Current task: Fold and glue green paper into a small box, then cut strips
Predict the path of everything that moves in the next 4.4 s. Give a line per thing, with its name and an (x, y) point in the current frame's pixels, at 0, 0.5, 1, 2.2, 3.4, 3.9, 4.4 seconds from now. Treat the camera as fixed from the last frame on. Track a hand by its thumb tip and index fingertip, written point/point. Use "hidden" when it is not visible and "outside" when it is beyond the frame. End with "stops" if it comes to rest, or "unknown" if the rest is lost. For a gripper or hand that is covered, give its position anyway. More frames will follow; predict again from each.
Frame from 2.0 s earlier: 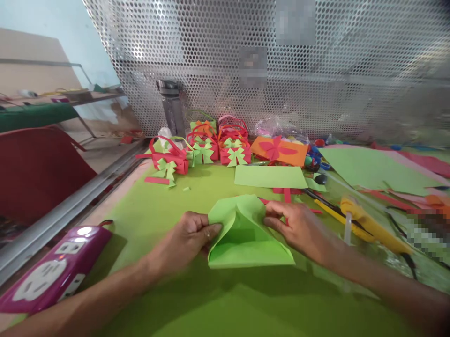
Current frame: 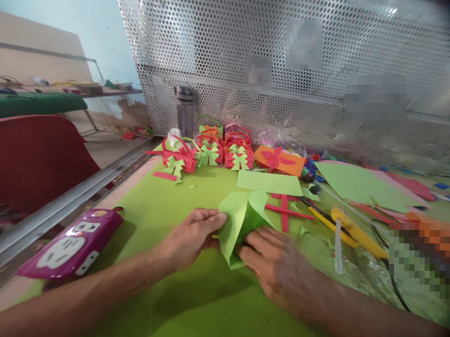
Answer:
left hand: (232, 216)/(233, 228) (242, 227)/(237, 242) (234, 237)/(228, 252) (232, 237)/(217, 250) (223, 244)/(227, 256) (220, 245)/(229, 256) (236, 265)/(228, 262)
right hand: (254, 261)/(248, 267) (258, 257)/(249, 266) (266, 258)/(247, 264) (270, 255)/(254, 261) (262, 259)/(250, 267) (259, 255)/(247, 263) (255, 255)/(246, 262)

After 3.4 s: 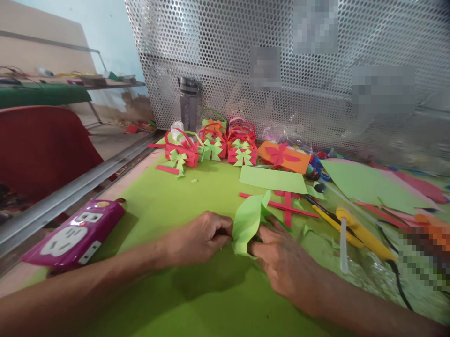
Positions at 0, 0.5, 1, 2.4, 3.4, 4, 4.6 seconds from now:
left hand: (225, 239)/(227, 251) (221, 240)/(230, 251) (237, 261)/(229, 257) (234, 228)/(227, 243) (235, 231)/(227, 245) (236, 238)/(230, 252) (242, 228)/(242, 244)
right hand: (263, 256)/(251, 263) (260, 252)/(248, 259) (256, 251)/(247, 257) (252, 236)/(244, 221) (252, 239)/(249, 247) (248, 234)/(250, 245) (254, 229)/(255, 241)

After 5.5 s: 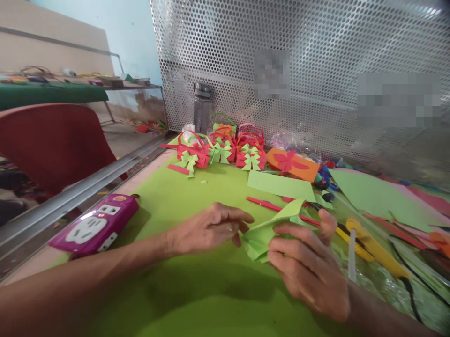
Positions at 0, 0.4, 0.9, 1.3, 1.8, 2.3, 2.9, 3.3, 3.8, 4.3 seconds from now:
folded light green paper: (269, 230) (263, 233) (263, 225) (259, 221) (259, 222) (261, 225) stops
left hand: (245, 229)/(258, 229) (247, 240)/(237, 258) (249, 232)/(237, 253) (248, 235)/(231, 257) (242, 240)/(228, 252) (241, 240)/(227, 253) (237, 242)/(237, 256) (229, 246)/(240, 260) (227, 248)/(239, 262) (235, 243)/(239, 258)
right hand: (275, 253)/(268, 264) (275, 262)/(262, 272) (274, 264)/(266, 269) (261, 251)/(263, 256) (255, 259)/(257, 267) unknown

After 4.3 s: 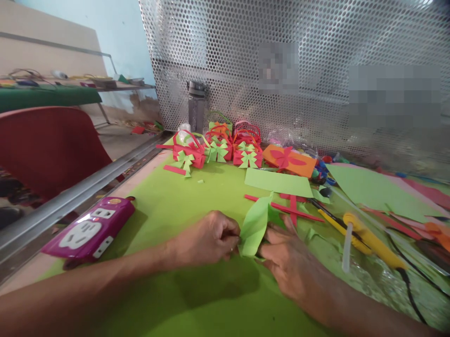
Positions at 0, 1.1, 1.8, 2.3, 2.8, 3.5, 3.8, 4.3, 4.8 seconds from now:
folded light green paper: (257, 225) (256, 226) (254, 220) (254, 219) (256, 216) (260, 218) (259, 219) (258, 221) (261, 217)
left hand: (233, 242)/(237, 257) (225, 245)/(233, 259) (229, 247)/(232, 261) (230, 248)/(231, 259) (236, 246)/(242, 250) (242, 242)/(245, 250) (242, 249)/(251, 249) (249, 252)/(263, 233) (251, 242)/(258, 239)
right hand: (267, 257)/(257, 269) (267, 258)/(263, 270) (262, 242)/(261, 254) (261, 238)/(250, 234) (259, 232)/(250, 233) (260, 234)/(253, 229) (259, 234)/(254, 231) (259, 234)/(260, 229) (258, 234)/(252, 227)

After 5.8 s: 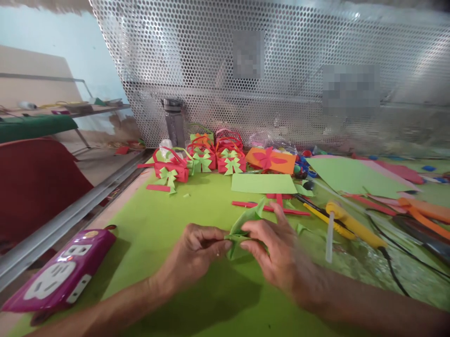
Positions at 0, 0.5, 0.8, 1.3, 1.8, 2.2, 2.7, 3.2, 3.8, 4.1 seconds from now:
left hand: (234, 244)/(231, 258) (233, 239)/(220, 263) (233, 238)/(223, 260) (233, 243)/(220, 264) (233, 237)/(234, 256) (232, 237)/(240, 229) (233, 241)/(235, 251) (230, 239)/(230, 236) (229, 236)/(227, 230) (230, 240)/(228, 226)
right hand: (245, 239)/(242, 237) (248, 238)/(250, 250) (248, 238)/(246, 246) (253, 239)/(251, 253) (250, 239)/(246, 246) (256, 236)/(251, 245) (251, 249)/(251, 257) (250, 244)/(254, 255) (243, 241)/(247, 250) (246, 240)/(244, 248)

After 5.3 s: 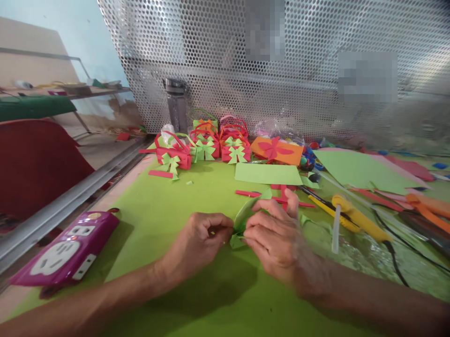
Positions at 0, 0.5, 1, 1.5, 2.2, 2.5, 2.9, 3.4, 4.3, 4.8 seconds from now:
folded light green paper: (243, 220) (244, 221) (244, 220) (246, 219) (244, 213) (244, 212) (246, 209) (247, 208) (250, 217) (258, 203)
left hand: (231, 232)/(236, 241) (233, 234)/(236, 242) (226, 235)/(233, 245) (224, 239)/(231, 250) (241, 238)/(236, 246) (235, 237)/(236, 239) (235, 237)/(238, 236) (236, 238)/(239, 241) (229, 225)/(238, 234) (239, 235)/(237, 197)
right hand: (249, 231)/(249, 244) (249, 232)/(250, 246) (253, 232)/(252, 245) (251, 227)/(257, 242) (248, 223)/(252, 239) (247, 224)/(250, 236) (248, 223)/(254, 235) (248, 220)/(255, 235) (251, 217)/(242, 200) (262, 211)/(260, 221)

